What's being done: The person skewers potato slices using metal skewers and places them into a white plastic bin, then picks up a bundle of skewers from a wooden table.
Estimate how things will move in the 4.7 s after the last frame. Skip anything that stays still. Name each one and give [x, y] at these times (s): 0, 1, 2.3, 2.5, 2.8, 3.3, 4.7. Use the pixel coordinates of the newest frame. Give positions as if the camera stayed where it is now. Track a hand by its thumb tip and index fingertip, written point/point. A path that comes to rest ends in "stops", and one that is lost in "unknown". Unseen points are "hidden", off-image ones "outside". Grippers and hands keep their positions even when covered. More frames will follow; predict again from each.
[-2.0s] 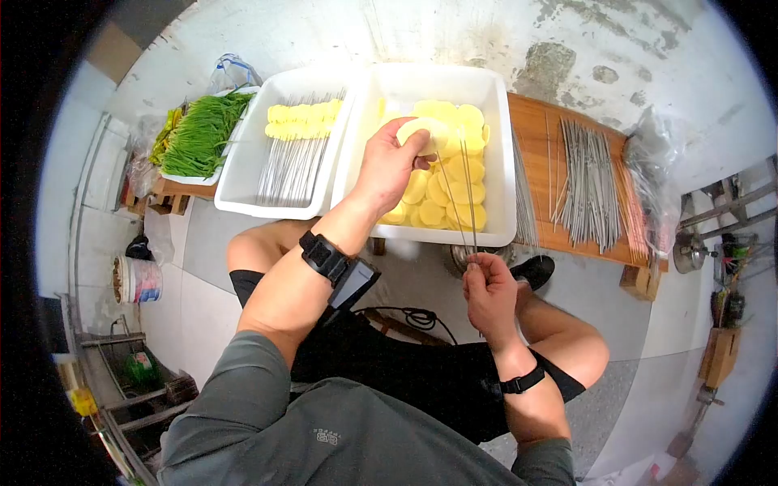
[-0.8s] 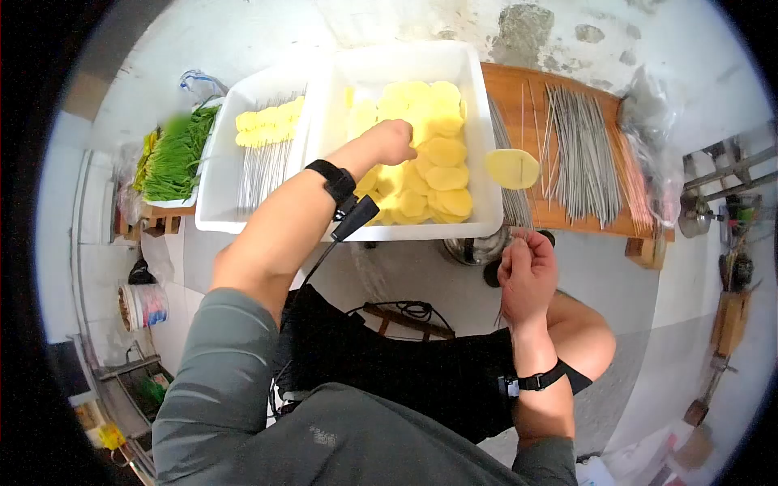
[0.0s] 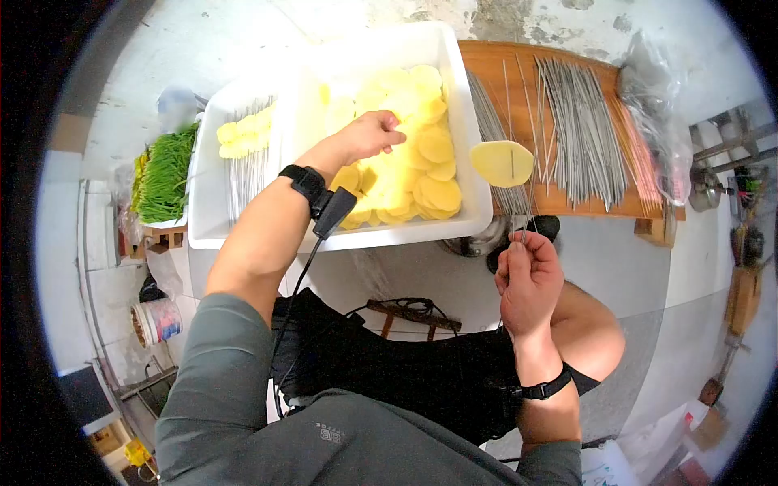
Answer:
pair of metal skewers: [521, 198] [496, 201] [416, 203] [425, 199] [414, 199] [408, 202] [418, 200]
yellow potato slice: [502, 163] [477, 167] [401, 210] [410, 208] [398, 213] [394, 215] [401, 207]
yellow potato slice: hidden hidden [331, 137] [323, 126] [324, 125] [319, 128] [353, 135]
left hand: [407, 138]/[393, 135] [399, 165]/[387, 154] [336, 134]/[340, 117] [320, 123]/[327, 108] [329, 128]/[331, 106] [326, 126]/[331, 111] [352, 130]/[357, 119]
right hand: [514, 242]/[512, 234] [498, 245]/[494, 239] [443, 268]/[441, 263] [446, 268]/[445, 264] [440, 273]/[438, 268] [438, 276]/[436, 270] [436, 268]/[435, 266]

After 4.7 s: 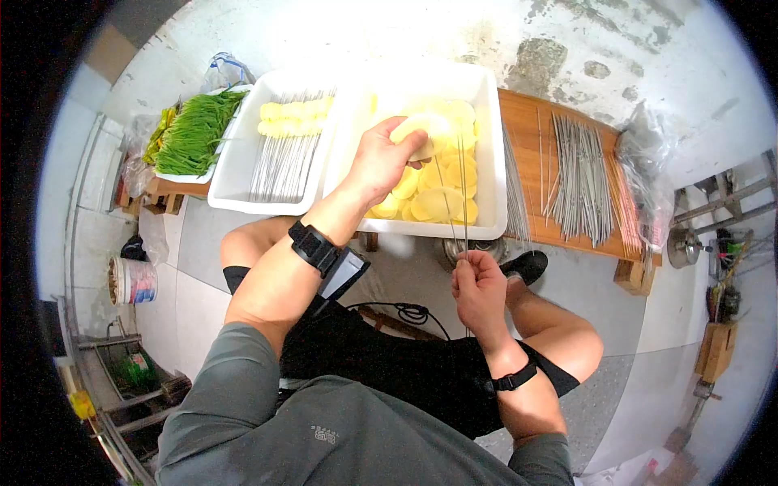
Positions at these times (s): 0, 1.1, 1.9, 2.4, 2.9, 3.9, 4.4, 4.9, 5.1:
pair of metal skewers: [455, 200] [471, 199] [472, 199] [471, 198] [472, 198] [473, 196] [458, 199] [443, 200] [442, 202]
yellow potato slice: [440, 203] [453, 192] [458, 204] [458, 203] [458, 202] [466, 197] [454, 192] [434, 168] [433, 168]
yellow potato slice: [422, 135] [442, 156] [445, 156] [443, 161] [445, 161] [448, 159] [442, 157] [419, 131] [418, 130]
left hand: [425, 130]/[426, 125] [448, 157]/[452, 147] [448, 163]/[457, 164] [453, 173]/[465, 168] [452, 171]/[465, 167] [447, 185]/[439, 181] [445, 176]/[455, 175] [429, 155]/[438, 151] [431, 158]/[439, 148]
right hand: [459, 258]/[458, 257] [470, 249]/[466, 250] [471, 249]/[467, 249] [471, 248]/[467, 247] [470, 249]/[467, 248] [475, 247]/[471, 243] [472, 249]/[473, 243] [458, 254]/[458, 248] [458, 254]/[457, 250]

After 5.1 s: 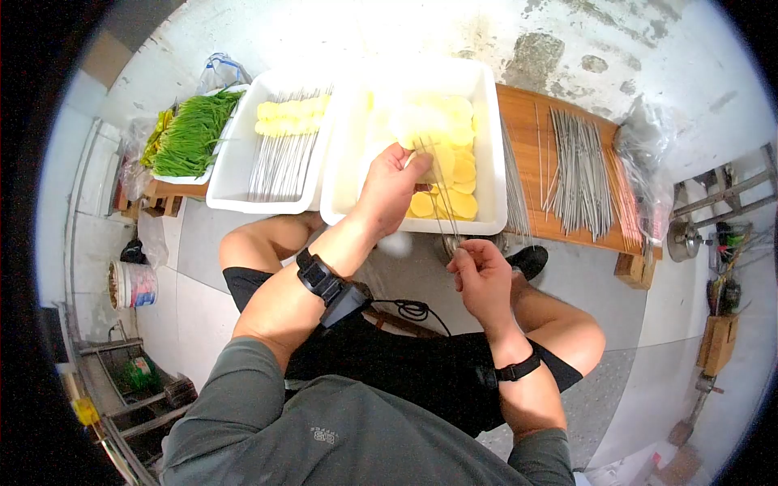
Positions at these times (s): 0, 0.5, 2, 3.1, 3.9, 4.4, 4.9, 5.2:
yellow potato slice: [432, 164] [408, 142] [415, 134] [419, 132] [419, 132] [424, 139] [431, 147] [429, 147]
yellow potato slice: [416, 126] [391, 107] [399, 98] [405, 94] [401, 94] [406, 100] [413, 106] [411, 106]
left hand: [429, 154]/[437, 144] [399, 122]/[409, 118] [410, 117]/[416, 118] [414, 114]/[421, 110] [416, 112]/[425, 106] [422, 121]/[430, 110] [430, 123]/[438, 107] [427, 124]/[435, 107]

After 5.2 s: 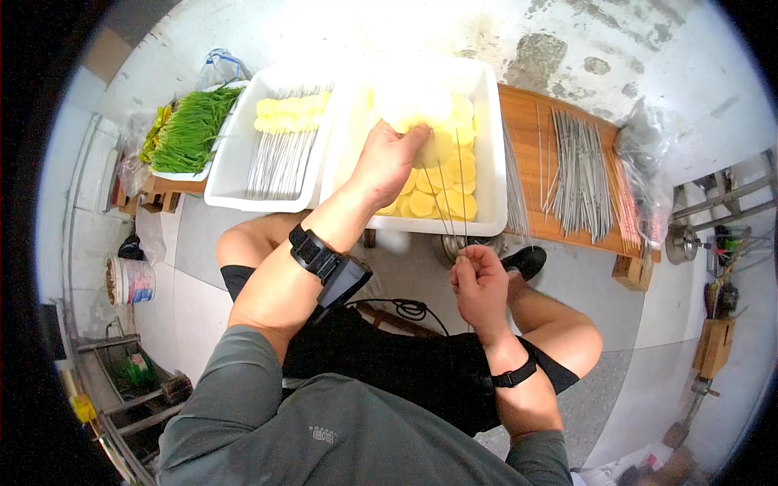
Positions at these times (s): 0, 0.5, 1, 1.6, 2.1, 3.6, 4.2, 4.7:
pair of metal skewers: [452, 192] [456, 193] [455, 192] [454, 192] [457, 192] [315, 143] hidden hidden
yellow potato slice: [430, 147] [434, 148] [422, 140] [420, 142] [443, 189] [319, 117] hidden hidden
yellow potato slice: [412, 106] [419, 109] [429, 122] [427, 124] [440, 152] [323, 98] hidden hidden
left hand: [428, 124]/[437, 106] [434, 128]/[445, 110] [418, 109]/[436, 108] [415, 109]/[430, 111] [433, 128]/[446, 134] [328, 102]/[315, 102] [387, 165]/[389, 150] [382, 177]/[394, 159]
right hand: [459, 255]/[459, 253] [463, 256]/[462, 253] [465, 250]/[465, 248] [463, 251]/[464, 248] [464, 245]/[463, 242] [510, 193]/[508, 196] [515, 185]/[525, 179] [517, 177]/[520, 182]

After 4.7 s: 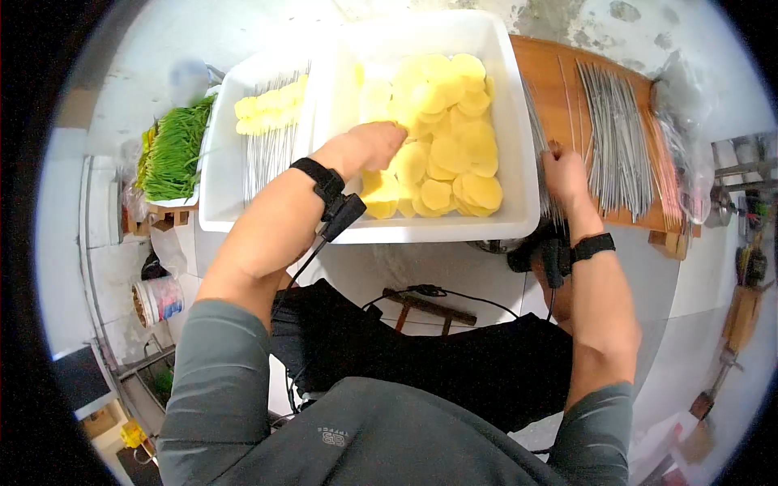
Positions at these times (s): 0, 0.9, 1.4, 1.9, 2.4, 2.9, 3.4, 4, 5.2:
pair of metal skewers: hidden [570, 131] [687, 216] [641, 171] [625, 168] [519, 179] [490, 182] [474, 181] [449, 193]
yellow potato slice: hidden hidden hidden hidden [476, 130] [442, 113] [374, 94] stops
left hand: [386, 167]/[397, 142] [379, 173]/[388, 156] [418, 177]/[418, 148] [435, 150]/[430, 122] [472, 141]/[477, 117] [441, 110]/[445, 103] [377, 84]/[388, 79] [380, 81]/[382, 72] [383, 83]/[385, 73]
right hand: [547, 149]/[550, 154] [562, 146]/[560, 154] [703, 215]/[687, 210] [644, 204]/[633, 200] [608, 207]/[601, 206] [518, 247]/[512, 240] [504, 257]/[500, 245] [499, 260]/[493, 251] [492, 272]/[488, 252]

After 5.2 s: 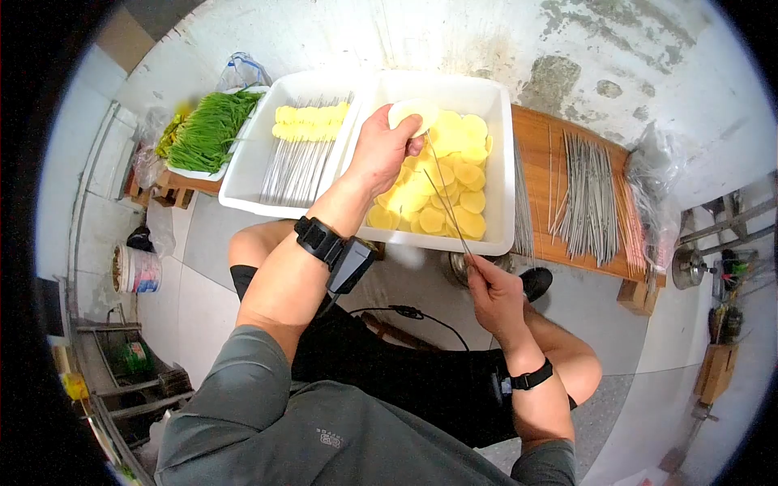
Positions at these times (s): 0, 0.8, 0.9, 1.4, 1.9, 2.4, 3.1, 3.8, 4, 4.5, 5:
pair of metal skewers: [447, 204] [465, 203] [467, 203] [502, 199] [533, 193] [531, 194] [526, 201] [562, 198] [571, 196] [568, 198] [550, 197]
yellow potato slice: [412, 118] [430, 130] [430, 131] [482, 184] [519, 174] [515, 176] [510, 184] [548, 175] [555, 173] [554, 175] [539, 176]
left hand: [421, 115]/[421, 110] [433, 122]/[431, 116] [432, 122]/[431, 116] [471, 182]/[472, 181] [444, 144]/[428, 129] [441, 137]/[433, 131] [436, 144]/[432, 133] [448, 161]/[461, 155] [443, 147]/[442, 143] [446, 139]/[439, 130] [440, 150]/[433, 134]
right hand: [471, 269]/[470, 254] [471, 264]/[467, 255] [471, 264]/[467, 255] [492, 244]/[485, 237] [520, 233]/[514, 224] [519, 234]/[512, 227] [515, 242]/[508, 236] [545, 236]/[540, 228] [549, 235]/[544, 227] [551, 237]/[544, 227] [538, 236]/[532, 227]

